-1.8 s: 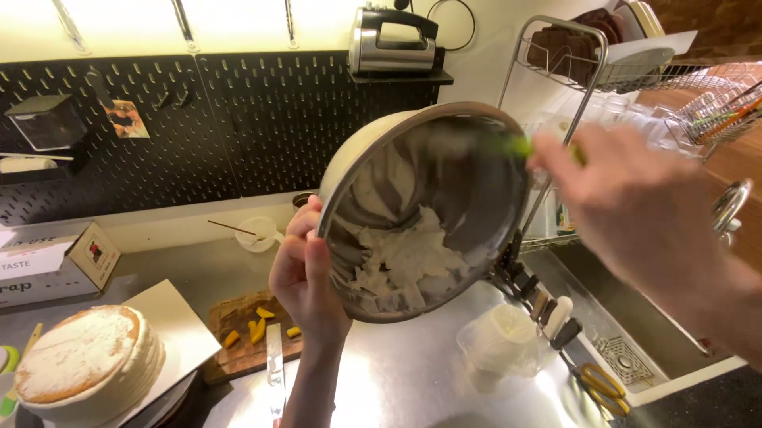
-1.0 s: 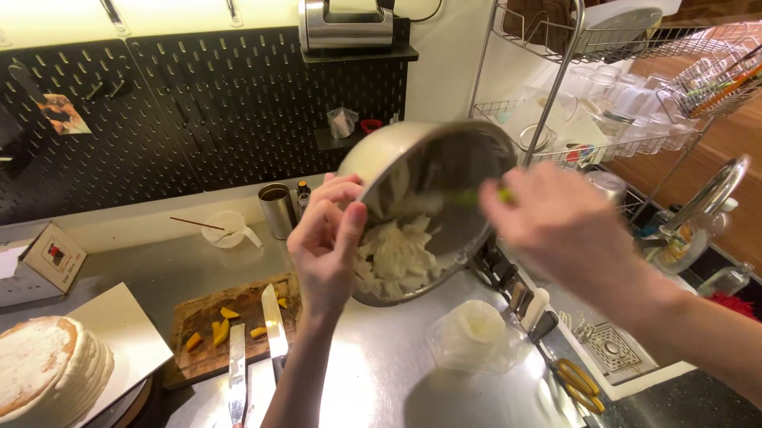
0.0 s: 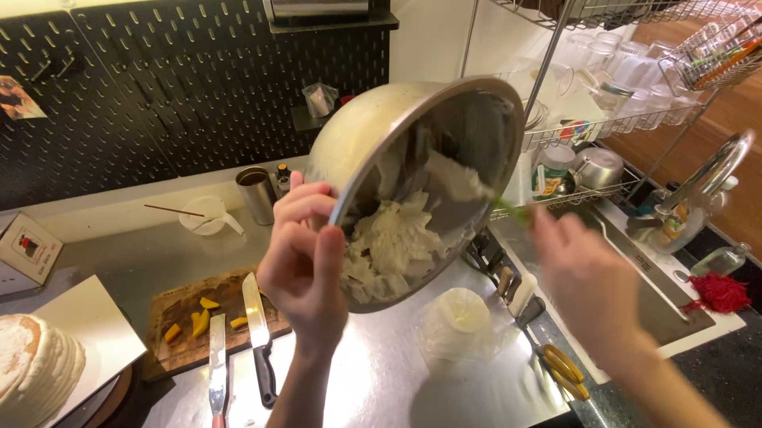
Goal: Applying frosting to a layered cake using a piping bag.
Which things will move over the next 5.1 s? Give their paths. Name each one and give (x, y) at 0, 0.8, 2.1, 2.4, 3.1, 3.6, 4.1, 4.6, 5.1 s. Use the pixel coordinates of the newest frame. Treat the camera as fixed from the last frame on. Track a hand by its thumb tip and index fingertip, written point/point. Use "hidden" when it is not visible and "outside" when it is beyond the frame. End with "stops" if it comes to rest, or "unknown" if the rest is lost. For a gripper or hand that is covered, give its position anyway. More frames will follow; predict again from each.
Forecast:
steel mixing bowl: (417, 193) (409, 234) (402, 280) (360, 271) (261, 276) (244, 275) (297, 270) (319, 278) (363, 283)
green silicone spatula: (494, 200) (449, 340) (473, 331) (412, 367) (366, 408) (369, 323) (435, 373) (469, 351) (433, 249)
left hand: (337, 229)/(338, 256) (302, 280)/(334, 273) (333, 310)/(348, 297) (296, 317)/(315, 334) (176, 347)/(191, 334) (179, 336)/(205, 355) (211, 328)/(238, 311) (260, 325)/(269, 312) (255, 298)/(285, 272)
right hand: (525, 238)/(528, 211) (479, 352)/(464, 349) (507, 370)/(504, 341) (470, 416)/(440, 374) outside (410, 334)/(413, 325) (450, 397)/(427, 416) (494, 392)/(496, 371) (453, 271)/(462, 259)

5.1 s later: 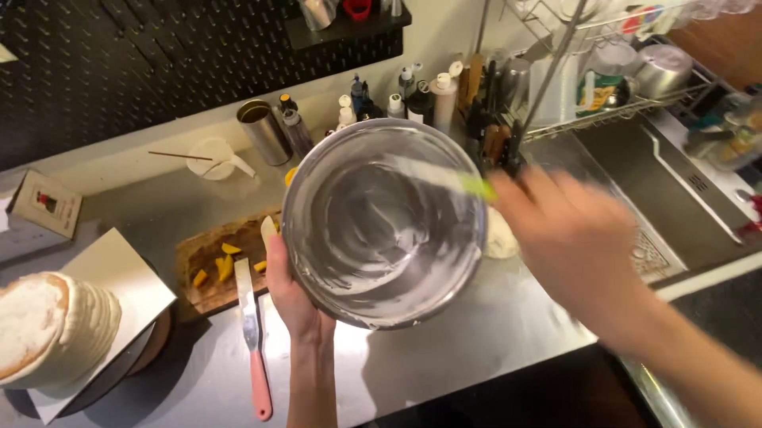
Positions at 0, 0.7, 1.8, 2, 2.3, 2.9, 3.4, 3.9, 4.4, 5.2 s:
steel mixing bowl: (383, 224) (305, 223) (298, 167) (304, 175) (296, 146) (314, 128) (293, 110) (289, 127) (324, 133) (357, 242)
green silicone spatula: (464, 182) (412, 176) (353, 123) (335, 106) (420, 141) (374, 262) (406, 224) (487, 143) (431, 265) (491, 297)
left hand: (269, 242)/(299, 213) (208, 170)/(236, 183) (181, 166)/(212, 184) (203, 167)/(218, 200) (205, 160)/(223, 195) (249, 202)/(278, 225) (208, 192)/(242, 217) (215, 195)/(241, 216) (282, 192)/(300, 213) (309, 275)/(316, 256)
right hand: (488, 207)/(501, 193) (466, 207)/(444, 174) (334, 207)/(319, 185) (369, 149)/(366, 121) (444, 160)/(444, 150) (417, 292)/(401, 295) (444, 284)/(437, 248) (549, 199)/(532, 150) (486, 280)/(474, 285) (516, 327)/(518, 310)

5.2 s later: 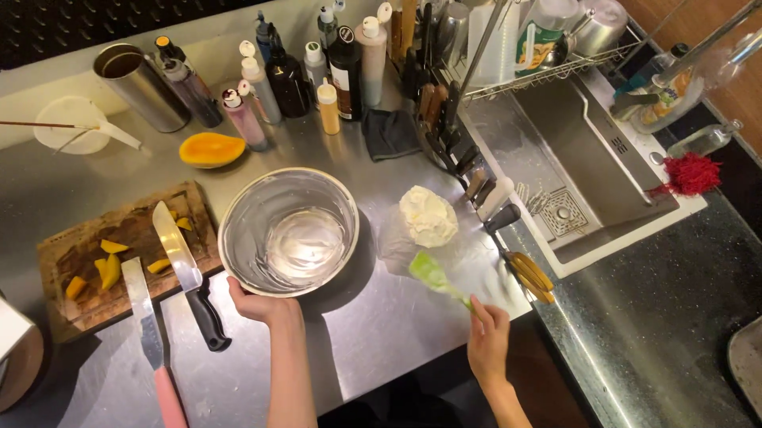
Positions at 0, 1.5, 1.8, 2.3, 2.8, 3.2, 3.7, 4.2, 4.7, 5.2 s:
steel mixing bowl: (289, 232) (253, 291) (213, 256) (172, 244) (165, 216) (205, 196) (92, 176) (160, 195) (127, 171) (172, 193)
green silicone spatula: (446, 287) (248, 187) (321, 252) (316, 245) (345, 208) (337, 297) (345, 264) (395, 144) (350, 192) (325, 281)
left hand: (231, 280)/(237, 253) (162, 203)/(179, 221) (65, 191)/(95, 214) outside outside outside outside outside outside outside
right hand: (472, 317)/(474, 301) (253, 191)/(186, 192) (336, 280)/(282, 253) (324, 285)/(271, 258) (376, 264)/(336, 231) (358, 371)/(344, 344) (384, 354)/(329, 330) (436, 200)/(399, 160) (363, 274)/(348, 248) (337, 329)/(320, 306)

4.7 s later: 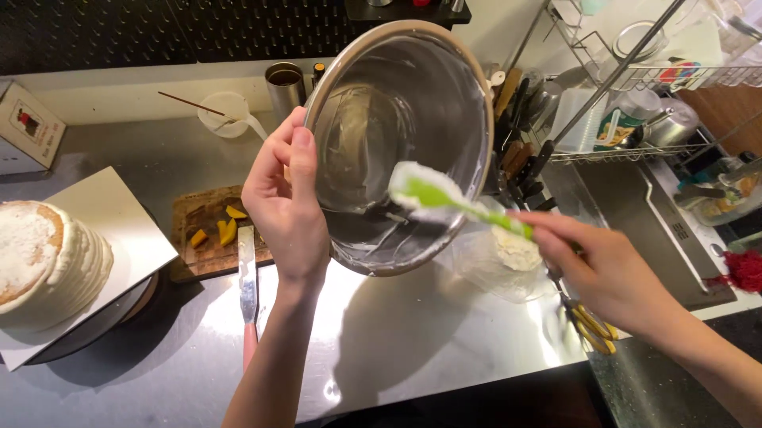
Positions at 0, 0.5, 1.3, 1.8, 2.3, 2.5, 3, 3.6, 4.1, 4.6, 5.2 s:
steel mixing bowl: (399, 147) (406, 168) (373, 243) (384, 255) stops
green silicone spatula: (470, 208) (423, 278) (510, 307) (405, 280) (385, 274) stops
clear plastic piping bag: (510, 252) (510, 252) (510, 252) (510, 252) (516, 258) (529, 256) (583, 236) (584, 130) (253, 183) outside outside
left hand: (299, 140)/(312, 175) (331, 175)/(339, 199) (317, 272)/(325, 265) (423, 337)/(431, 334) (441, 269)/(455, 271) (458, 254)/(477, 253) (500, 210)/(521, 202) (443, 95)/(459, 79) (250, 130)/(260, 155) outside outside
right hand: (529, 249)/(510, 233) (477, 298)/(457, 282) (527, 335)/(536, 322) (416, 297)/(423, 281) (552, 300)/(510, 295) (543, 275)/(526, 273) (610, 226)/(579, 216) (750, 69)/(692, 60) (272, 191)/(241, 170) outside outside

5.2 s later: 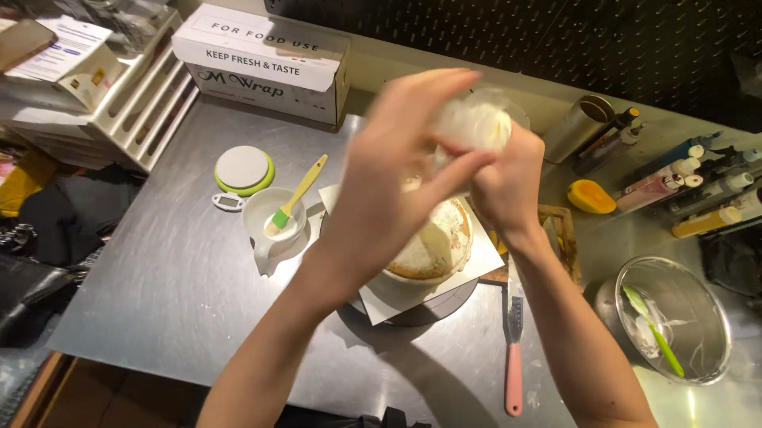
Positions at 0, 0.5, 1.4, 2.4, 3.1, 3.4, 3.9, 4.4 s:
clear plastic piping bag: (470, 133) (437, 169) (515, 277) (516, 257) (526, 250) (531, 245) stops
layered cake on square white board: (426, 241) (426, 241) (408, 229) (402, 218) (410, 213) (413, 213) (413, 218) (412, 223)
round grey cake turntable: (411, 285) (411, 285) (390, 266) (382, 256) (395, 250) (399, 249) (397, 254) (397, 256)
left hand: (480, 147)/(453, 89) (319, 299)/(311, 283) (313, 306)/(355, 305) (284, 297)/(333, 292) (262, 305)/(325, 282) (272, 312)/(331, 296) (267, 307)/(321, 299) (274, 309)/(331, 298)
right hand: (454, 139)/(457, 133) (430, 150)/(438, 152) (572, 264)/(542, 276) (566, 240)/(558, 251) (585, 235)/(576, 235) (588, 232)/(581, 228) stops

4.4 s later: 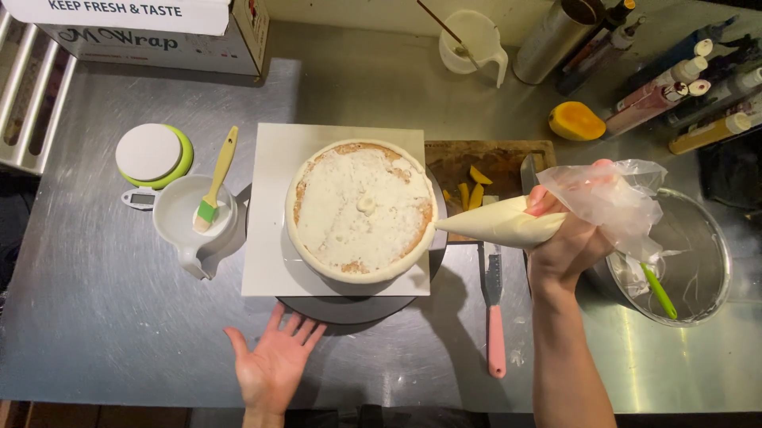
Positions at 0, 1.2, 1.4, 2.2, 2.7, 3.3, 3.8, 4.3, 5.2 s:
clear plastic piping bag: (526, 220) (414, 145) (387, 153) (381, 181) (383, 138) (421, 176) (343, 141) (412, 207) (481, 204)
left hand: (220, 325)/(289, 295) (219, 333)/(294, 297) (224, 336)/(297, 301) (223, 334)/(296, 299) (225, 335)/(298, 299) (225, 332)/(298, 296) (229, 333)/(301, 296) (204, 354)/(251, 314) outside
right hand: (597, 187)/(579, 175) (421, 97)/(421, 92) (382, 114)/(381, 101) (380, 142)/(375, 134) (376, 95)/(374, 90) (415, 143)/(411, 133) (326, 103)/(313, 89) (402, 176)/(393, 163) (494, 143)/(463, 285)

